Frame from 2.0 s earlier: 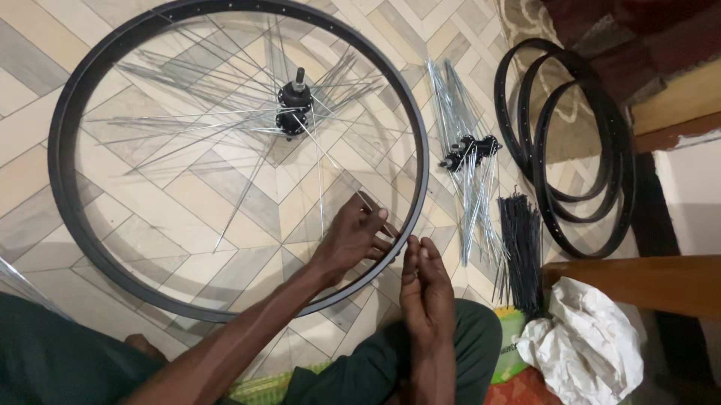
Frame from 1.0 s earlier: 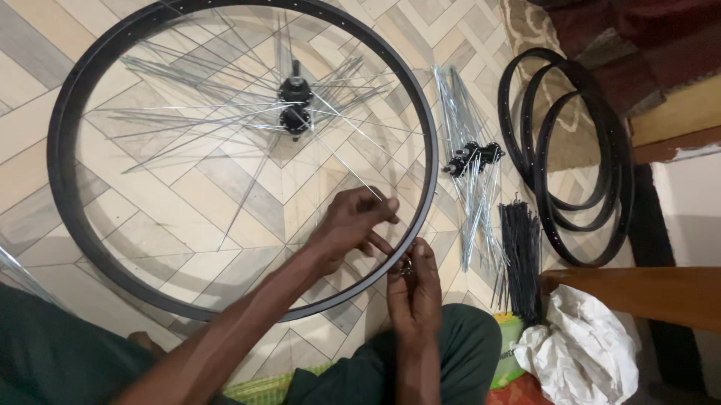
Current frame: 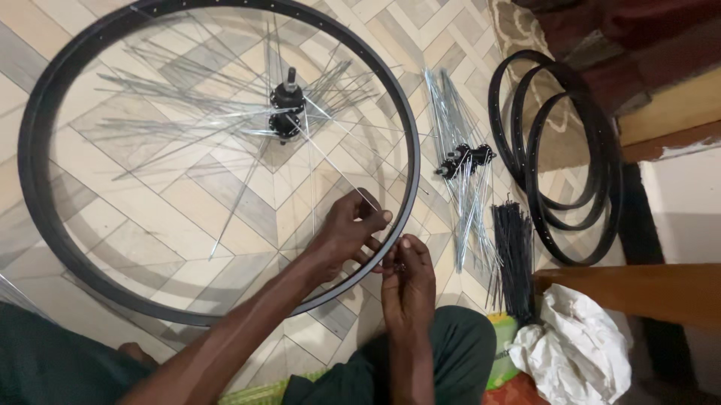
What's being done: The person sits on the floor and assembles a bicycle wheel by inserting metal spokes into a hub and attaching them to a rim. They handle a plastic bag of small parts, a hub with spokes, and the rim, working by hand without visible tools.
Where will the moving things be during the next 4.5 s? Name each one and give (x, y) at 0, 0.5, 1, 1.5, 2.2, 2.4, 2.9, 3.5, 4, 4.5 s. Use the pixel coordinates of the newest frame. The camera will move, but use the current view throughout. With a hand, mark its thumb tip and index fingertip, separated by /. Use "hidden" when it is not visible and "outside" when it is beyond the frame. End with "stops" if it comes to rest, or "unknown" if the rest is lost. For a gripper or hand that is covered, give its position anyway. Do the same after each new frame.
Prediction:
black bicycle rim: (219, 159) (224, 150) (217, 154) (218, 153) (224, 149) (222, 150) (244, 141) (243, 143) (237, 144) (236, 142)
handful of small silver spoke nipples: (398, 266) (393, 253) (399, 247) (393, 261) (388, 256) (390, 254) (407, 240) (393, 302) (390, 282) (390, 281)
left hand: (390, 213)/(380, 218) (390, 212)/(380, 217) (386, 206)/(378, 221) (383, 196)/(379, 218) (368, 203)/(351, 171) (353, 200)/(329, 176) (373, 220)/(368, 225) (376, 208)/(371, 220) (379, 218)/(368, 220) (378, 216)/(369, 223)
right hand: (408, 245)/(405, 238) (402, 237)/(401, 228) (424, 222)/(396, 222) (411, 230)/(402, 226) (402, 222)/(385, 233) (404, 222)/(384, 231) (422, 218)/(408, 215) (401, 272)/(389, 275) (398, 256)/(394, 253) (392, 259)/(394, 252)

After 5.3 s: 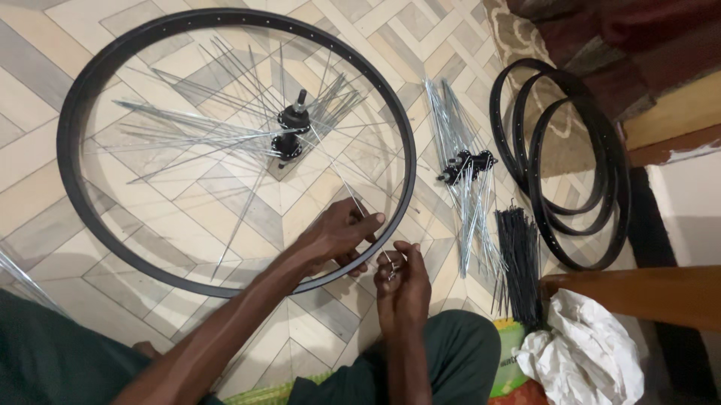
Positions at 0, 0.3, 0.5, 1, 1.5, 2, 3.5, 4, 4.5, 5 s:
black bicycle rim: (237, 153) (237, 154) (240, 151) (257, 158) (272, 165) (261, 170) (260, 167) (261, 167) (256, 167) (235, 164)
black hub with silver spokes: (291, 132) (289, 134) (290, 130) (292, 125) (292, 128) (283, 119) (285, 123) (283, 123) (279, 127) (278, 134)
handful of small silver spoke nipples: (392, 275) (390, 268) (387, 273) (348, 290) hidden hidden hidden hidden hidden (384, 267)
left hand: (381, 214)/(367, 227) (379, 206)/(368, 227) (379, 201)/(367, 226) (375, 199)/(375, 216) (288, 159)/(280, 163) (277, 140)/(281, 127) (301, 159)/(296, 170) (266, 152)/(280, 151) (337, 182)/(317, 173) (374, 224)/(374, 241)
right hand: (415, 247)/(395, 247) (406, 246)/(390, 244) (398, 253)/(389, 249) (368, 251)/(347, 250) (361, 258)/(368, 244) (362, 254)/(367, 241) (370, 250)/(373, 233) (371, 248)/(374, 231) (374, 244)/(374, 228) (411, 224)/(370, 236)

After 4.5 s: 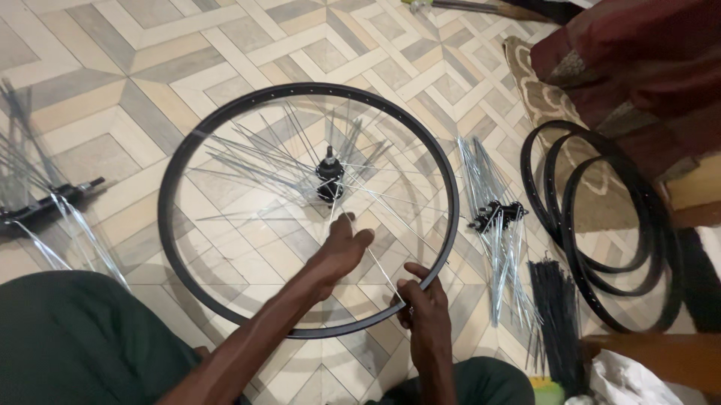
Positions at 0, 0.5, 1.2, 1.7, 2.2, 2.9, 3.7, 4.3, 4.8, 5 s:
black bicycle rim: (309, 210) (292, 207) (283, 214) (283, 214) (284, 212) (274, 211) (272, 210) (273, 213) (274, 213) (279, 213)
handful of small silver spoke nipples: hidden (415, 305) (423, 323) (417, 323) (418, 324) (429, 305) (435, 298) (430, 306) stops
left hand: (374, 225)/(357, 218) (406, 263)/(406, 279) (401, 249)/(401, 256) (404, 247)/(400, 256) (408, 249)/(402, 253) (414, 257)/(409, 268) (410, 252)/(406, 268) (409, 247)/(407, 269) (411, 247)/(411, 271) (412, 258)/(404, 278)
right hand: (406, 282)/(406, 268) (440, 265)/(403, 276) (428, 308)/(424, 297) (419, 303)/(414, 288) (421, 302)/(419, 297) (435, 290)/(434, 281) (453, 272)/(432, 272) (434, 279)/(431, 272) (444, 276)/(423, 273) (440, 270)/(415, 283)

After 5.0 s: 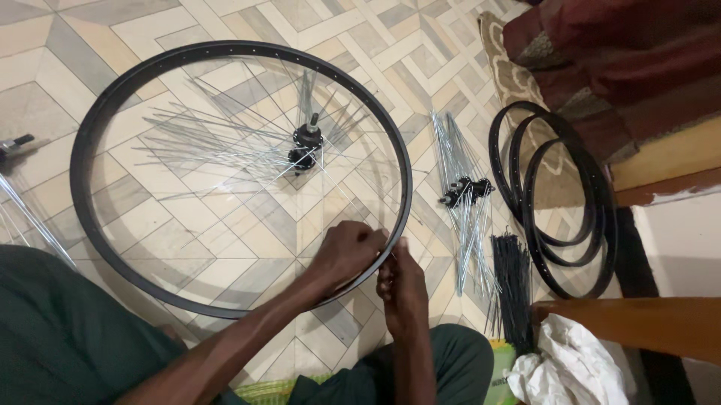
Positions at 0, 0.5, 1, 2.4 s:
black bicycle rim: (241, 179) (249, 175) (256, 175) (244, 168)
black hub with silver spokes: (305, 149) (301, 145) (293, 140) (293, 145)
handful of small silver spoke nipples: (394, 276) (396, 264) (388, 286) (377, 271)
left hand: (383, 229)/(374, 249) (357, 239)/(352, 241) (374, 235)/(369, 238) (374, 224)/(363, 226)
right hand: (410, 241)/(384, 254) (410, 229)/(387, 236) (392, 281)/(388, 263) (390, 267)/(390, 262)

